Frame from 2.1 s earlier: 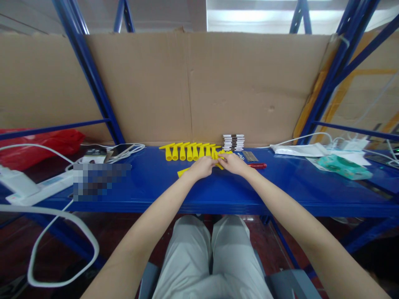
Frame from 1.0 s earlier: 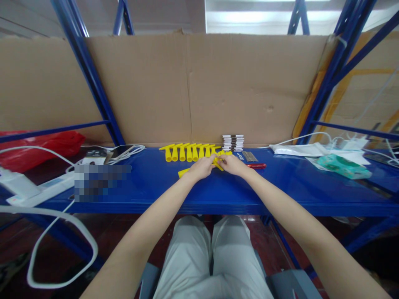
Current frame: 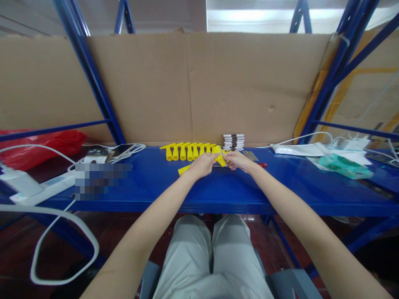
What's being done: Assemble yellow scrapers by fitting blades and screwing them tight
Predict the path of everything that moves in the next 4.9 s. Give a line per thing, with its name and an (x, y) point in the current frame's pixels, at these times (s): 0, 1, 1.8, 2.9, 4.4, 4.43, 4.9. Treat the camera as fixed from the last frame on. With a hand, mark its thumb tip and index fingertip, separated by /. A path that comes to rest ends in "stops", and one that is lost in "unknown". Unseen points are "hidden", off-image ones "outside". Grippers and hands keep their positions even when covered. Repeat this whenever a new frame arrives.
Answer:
metal scraper blade: (222, 154) (220, 150) (222, 153) (208, 145) (216, 149) (216, 149) (215, 146)
left hand: (213, 161)/(220, 155) (211, 158)/(218, 153) (213, 160)/(219, 156) (205, 151)/(207, 148) (211, 159)/(216, 155) stops
right hand: (221, 157)/(223, 161) (219, 157)/(221, 160) (222, 155)/(222, 158) (213, 165)/(211, 166) (219, 153)/(219, 156) (218, 153)/(219, 156) (216, 155)/(215, 157)

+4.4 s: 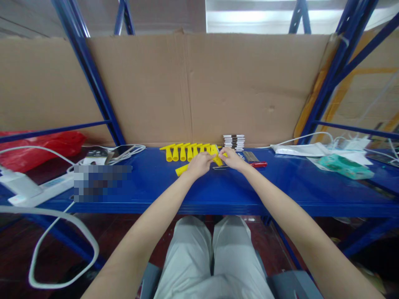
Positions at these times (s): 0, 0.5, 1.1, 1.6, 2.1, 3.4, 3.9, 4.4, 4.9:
yellow blade clamp plate: (223, 154) (221, 155) (221, 155) (215, 151) (215, 151) (218, 151) (217, 151) (217, 151) (209, 142)
left hand: (211, 160)/(216, 156) (210, 158)/(215, 155) (210, 158)/(215, 155) (210, 157)/(214, 153) (209, 157)/(214, 152) (205, 163)/(217, 152) (204, 163)/(217, 154) (205, 161)/(217, 151) (208, 155)/(206, 138)
right hand: (219, 154)/(219, 157) (216, 156)/(216, 158) (216, 157)/(216, 158) (218, 152)/(217, 151) (217, 155)/(217, 156) (220, 155)/(220, 158) (220, 156)/(220, 158) (221, 149)/(220, 153) (247, 156)/(243, 158)

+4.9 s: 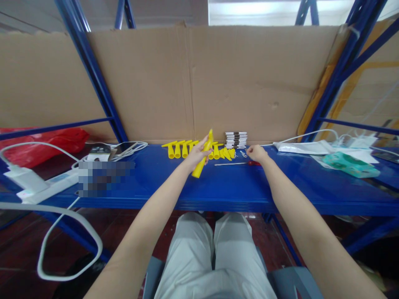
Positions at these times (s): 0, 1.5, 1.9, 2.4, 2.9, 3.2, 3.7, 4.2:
yellow scraper handle: (203, 159) (208, 167) (207, 166) (203, 164) (202, 165) (203, 166) stops
yellow blade clamp plate: (211, 139) (221, 152) (221, 150) (218, 148) (217, 148) (218, 149) stops
small metal screw: hidden hidden (236, 154) (223, 147) (219, 148) (219, 151) stops
left hand: (210, 152)/(208, 135) (216, 165)/(216, 149) (216, 162)/(216, 149) (211, 162)/(216, 147) (211, 163)/(217, 147) (213, 164)/(217, 149) stops
right hand: (249, 154)/(246, 155) (239, 158)/(239, 157) (237, 155)/(237, 156) (221, 146)/(225, 147) (217, 148)/(222, 149) (219, 151)/(222, 151) stops

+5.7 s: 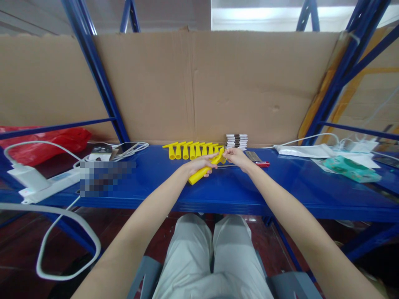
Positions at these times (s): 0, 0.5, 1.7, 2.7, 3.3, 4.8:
yellow blade clamp plate: (221, 153) (221, 153) (221, 149) (221, 148) (215, 144) (216, 145)
small metal screw: (223, 154) (222, 155) (223, 150) (222, 148) (219, 146) (218, 146)
left hand: (216, 167)/(219, 153) (215, 168)/(217, 153) (217, 162)/(219, 147) (218, 161)/(220, 146) (212, 159)/(216, 144) (211, 160)/(217, 144)
right hand: (222, 154)/(224, 156) (222, 155)/(224, 156) (222, 148)/(225, 150) (221, 146)/(225, 149) (220, 146)/(221, 148) (219, 146)/(221, 148)

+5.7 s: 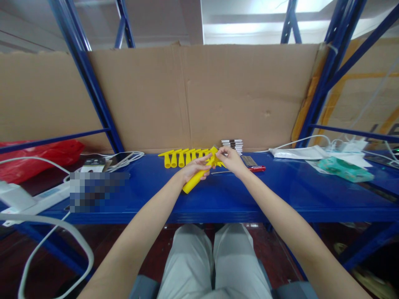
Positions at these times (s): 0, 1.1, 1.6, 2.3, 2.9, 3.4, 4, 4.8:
yellow blade clamp plate: (214, 154) (218, 154) (218, 154) (219, 154) (210, 149) (202, 147) stops
red-handled screwdriver: (250, 170) (250, 170) (250, 170) (250, 170) (250, 170) (250, 170) (243, 171) (238, 171)
left hand: (211, 168)/(215, 152) (215, 165)/(216, 150) (215, 166)/(215, 151) (214, 165)/(215, 149) (208, 159)/(206, 145) (203, 155)/(198, 143) stops
right hand: (216, 153)/(218, 156) (215, 152)/(220, 151) (215, 152)/(219, 151) (214, 150)/(218, 151) (219, 154)/(222, 150) (229, 152)/(227, 152) (253, 171)/(253, 170) (242, 173)/(239, 172)

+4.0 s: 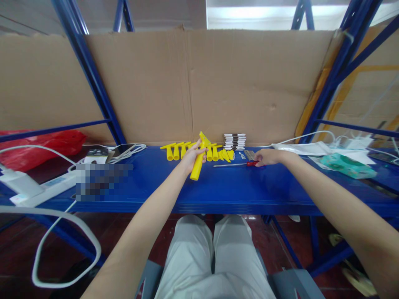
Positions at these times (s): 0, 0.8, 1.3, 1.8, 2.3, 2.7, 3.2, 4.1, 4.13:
red-handled screwdriver: (246, 164) (242, 165) (242, 162) (248, 149) (247, 148) (248, 149) (247, 153) stops
right hand: (255, 166)/(255, 164) (244, 167)/(241, 166) (244, 163)/(241, 163) (249, 152)/(246, 150) (249, 152)/(246, 149) (248, 152)/(246, 150) (248, 156)/(244, 155) (245, 158)/(247, 158) (244, 158)/(246, 158)

